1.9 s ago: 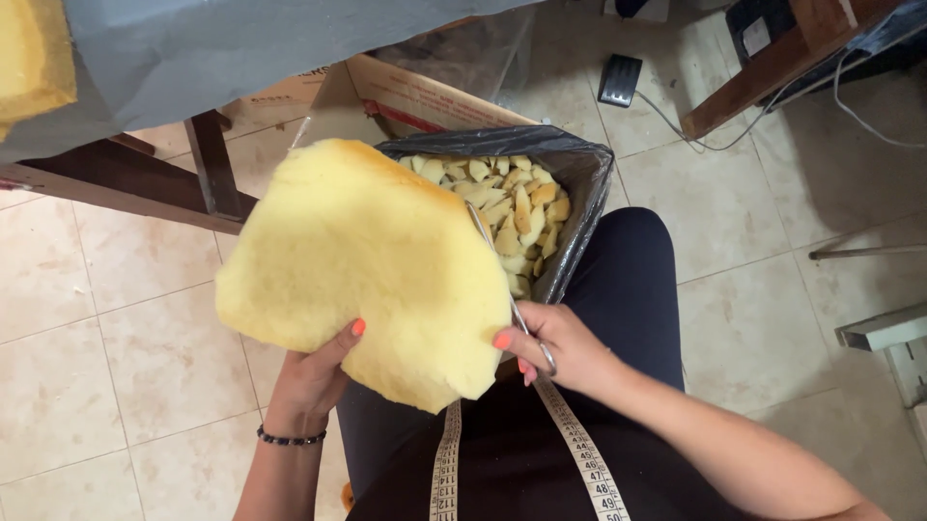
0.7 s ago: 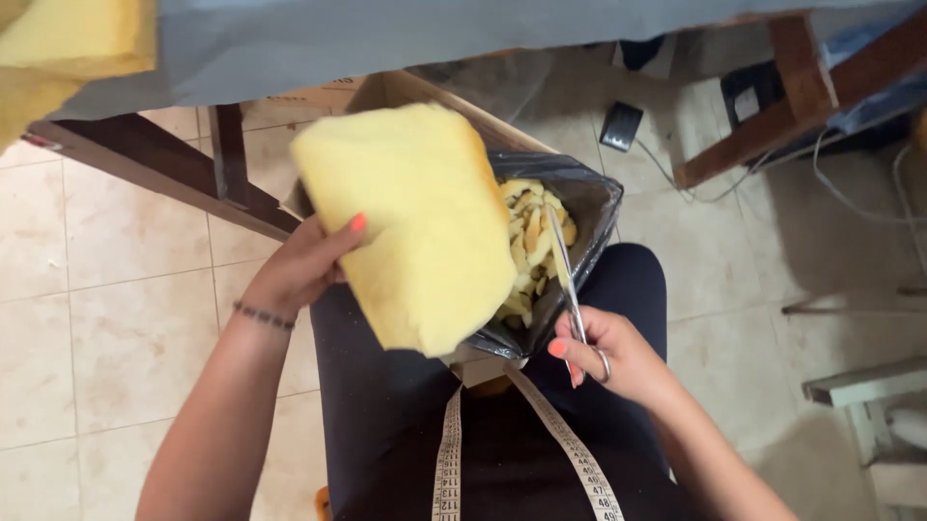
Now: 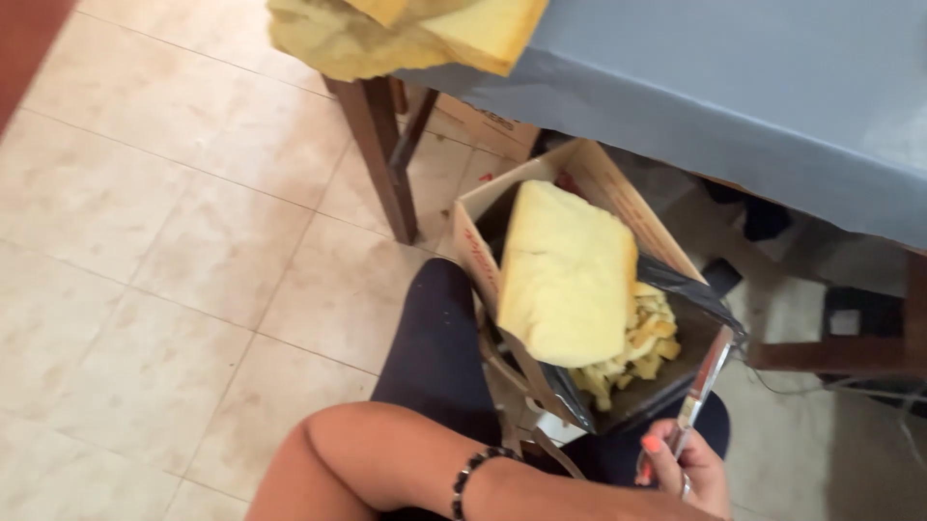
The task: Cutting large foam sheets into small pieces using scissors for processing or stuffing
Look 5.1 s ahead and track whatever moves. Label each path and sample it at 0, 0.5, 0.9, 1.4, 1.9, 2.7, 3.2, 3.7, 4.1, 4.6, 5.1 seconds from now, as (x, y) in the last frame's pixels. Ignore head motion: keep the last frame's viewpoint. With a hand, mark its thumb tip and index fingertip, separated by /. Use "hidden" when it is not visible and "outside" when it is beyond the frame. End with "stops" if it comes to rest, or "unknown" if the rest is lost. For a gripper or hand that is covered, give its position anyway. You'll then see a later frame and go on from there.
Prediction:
yellow foam sheet: (566, 274) (566, 274) (566, 274) (566, 274) (566, 274) (566, 274) (566, 274) (566, 274) (566, 274) (594, 270) (644, 285)
metal scissors: (694, 401) (684, 410) (686, 403) (682, 404) (682, 404) (681, 406) (680, 408) (679, 424) (689, 415) (745, 433) (804, 395)
right hand: (646, 436)/(646, 447) (636, 440)/(638, 459) (639, 436)/(639, 447) (635, 433)/(634, 451) (635, 436)/(635, 448) (637, 441)/(638, 450) (637, 444)/(637, 451) (627, 461)/(636, 459) (650, 461)/(651, 465) (646, 453)/(688, 400) (709, 385)/(749, 373)

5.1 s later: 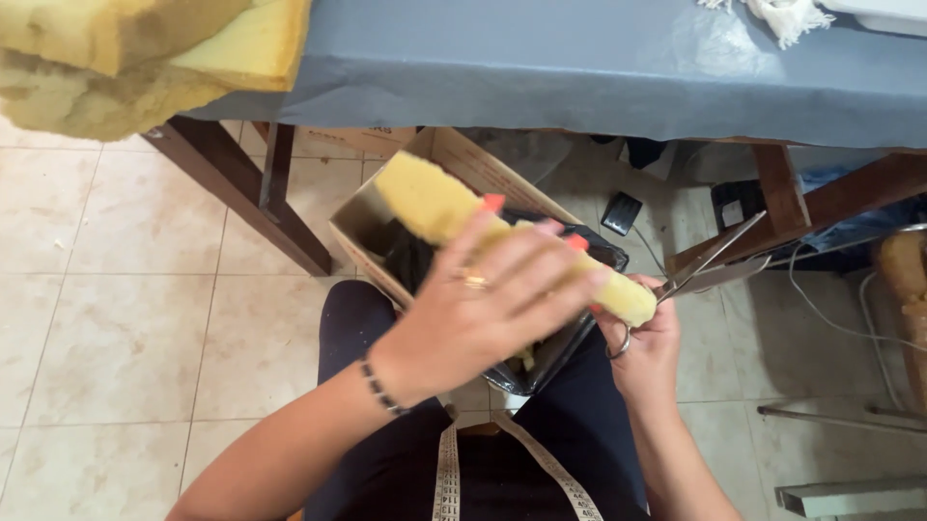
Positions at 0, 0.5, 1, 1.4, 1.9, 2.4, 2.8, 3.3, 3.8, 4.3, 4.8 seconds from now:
yellow foam sheet: (510, 239) (479, 332) (430, 310) (401, 300) (390, 309) (390, 317) (381, 317) (394, 333) (391, 327) (402, 334) (395, 328)
metal scissors: (669, 287) (648, 293) (629, 307) (549, 359) (525, 340) (518, 348) (551, 341) (526, 353) (522, 350) (529, 356) (530, 352)
left hand: (558, 283)/(599, 269) (308, 244)/(394, 269) (340, 311)/(334, 278) (320, 317)/(311, 280) (324, 335)/(306, 289) (327, 326)/(315, 287) (311, 327)/(299, 284) (324, 339)/(323, 297) (323, 330)/(318, 290) (330, 334)/(332, 297) (325, 326)/(318, 283)
right hand: (597, 307)/(625, 284) (602, 342)/(602, 302) (578, 326)/(593, 287) (538, 416)/(531, 390) (498, 388)/(527, 396) (496, 389)/(514, 407) (555, 389)/(536, 399) (506, 412)/(533, 399) (504, 396)/(532, 405) (519, 412)/(529, 392) (512, 412)/(545, 409)

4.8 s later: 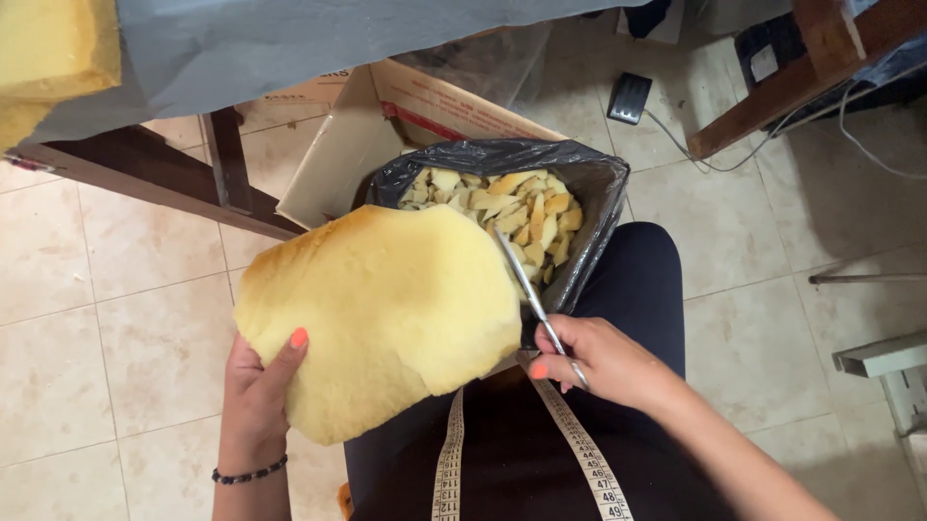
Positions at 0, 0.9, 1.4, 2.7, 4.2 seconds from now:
yellow foam sheet: (380, 314) (373, 321) (391, 332) (382, 311) (395, 310)
metal scissors: (535, 304) (529, 299) (533, 299) (557, 289) (527, 299)
left hand: (299, 336)/(286, 287) (298, 348)/(280, 304) (314, 343)/(315, 301) (302, 306)/(290, 275) (319, 306)/(310, 278)
right hand: (525, 373)/(561, 360) (513, 360)/(561, 353) (523, 372)/(564, 330) (552, 374)/(576, 304) (524, 356)/(555, 351)

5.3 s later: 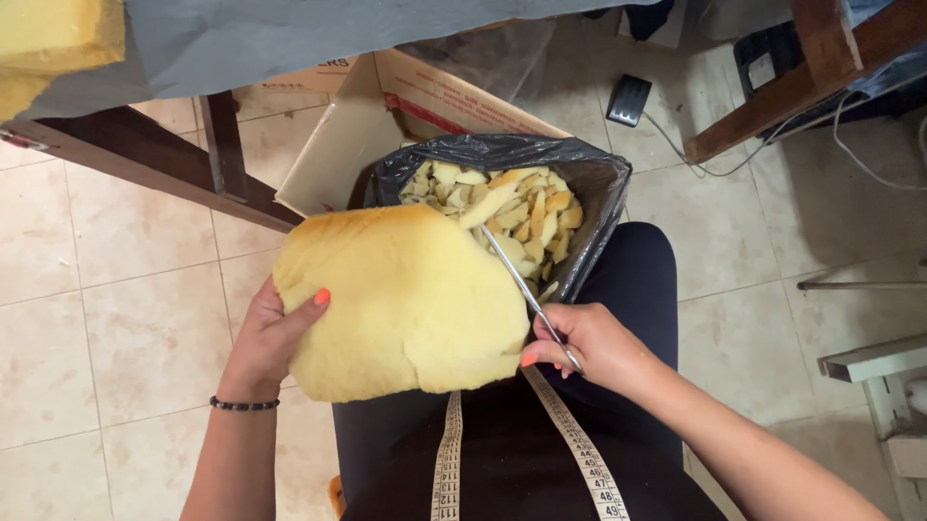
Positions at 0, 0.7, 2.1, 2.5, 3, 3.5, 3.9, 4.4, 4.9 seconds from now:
yellow foam sheet: (400, 301) (388, 316) (419, 309) (425, 305) (428, 309) (385, 266) (428, 244) (427, 296) (379, 282)
metal scissors: (527, 294) (528, 294) (536, 292) (529, 286) (527, 291) (595, 275) (584, 240) (562, 228) (561, 308)
left hand: (334, 285)/(324, 269) (316, 320)/(311, 284) (362, 283)/(354, 268) (371, 274)/(370, 250) (386, 269)/(386, 243) (307, 261)/(292, 221) (475, 334)/(496, 328) (349, 295)/(355, 248) (346, 290)/(342, 259)
right hand: (520, 354)/(550, 351) (523, 348)/(551, 352) (531, 346)/(554, 340) (518, 363)/(549, 309) (518, 338)/(539, 340) (595, 333)/(569, 319) (548, 297)/(558, 295) (524, 291)/(531, 278) (546, 374)/(550, 340)

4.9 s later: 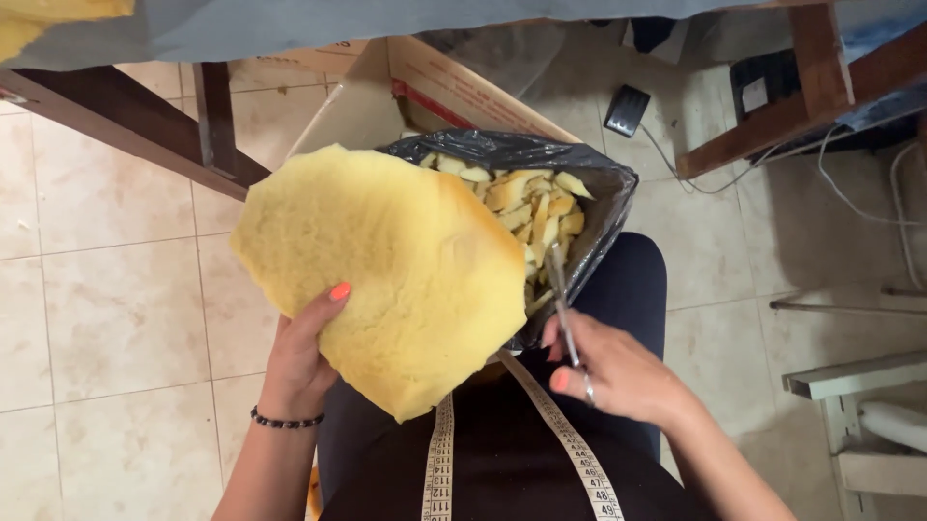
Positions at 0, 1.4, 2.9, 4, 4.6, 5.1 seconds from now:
yellow foam sheet: (382, 272) (370, 278) (351, 275) (380, 290) (394, 295) (380, 284)
metal scissors: (562, 311) (546, 327) (538, 319) (530, 310) (520, 305) (548, 310)
left hand: (349, 278)/(345, 245) (342, 279)/(329, 255) (336, 294)/(321, 253) (362, 309)/(356, 267) (368, 292)/(362, 269) (345, 279)/(345, 254)
right hand: (546, 376)/(546, 342) (553, 395)/(534, 374) (546, 384)/(532, 376) (501, 381)/(527, 338) (503, 359)/(531, 369) (541, 383)/(539, 352)

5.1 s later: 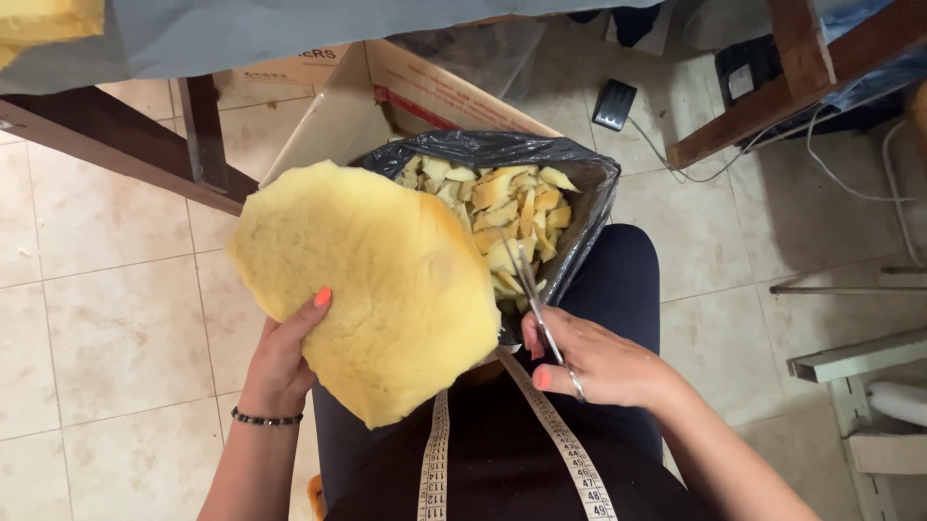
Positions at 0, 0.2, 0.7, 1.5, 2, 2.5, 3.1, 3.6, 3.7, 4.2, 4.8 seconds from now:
yellow foam sheet: (366, 287) (381, 288) (386, 287) (360, 278) (366, 278) (385, 288) (382, 288) (399, 299) (390, 296) (381, 285) (373, 227)
metal scissors: (535, 304) (517, 317) (512, 296) (520, 314) (528, 288) (517, 276) (516, 281) (517, 303) (509, 300) (516, 287) (578, 248)
left hand: (331, 284)/(331, 259) (352, 283)/(350, 255) (353, 281)/(351, 256) (341, 293)/(336, 251) (345, 290)/(345, 251) (373, 296)/(370, 261) (364, 284)/(362, 259) (371, 300)/(370, 257) (368, 296)/(366, 254) (355, 285)/(349, 249) (403, 269)/(433, 249)
right hand: (528, 376)/(530, 346) (516, 392)/(517, 359) (500, 359)/(524, 363) (528, 383)/(536, 376) (514, 354)/(539, 353) (492, 347)/(548, 322) (505, 337)/(533, 341) (493, 373)/(519, 332) (492, 357)/(518, 344) (510, 346)/(529, 353) (590, 294)/(551, 296)

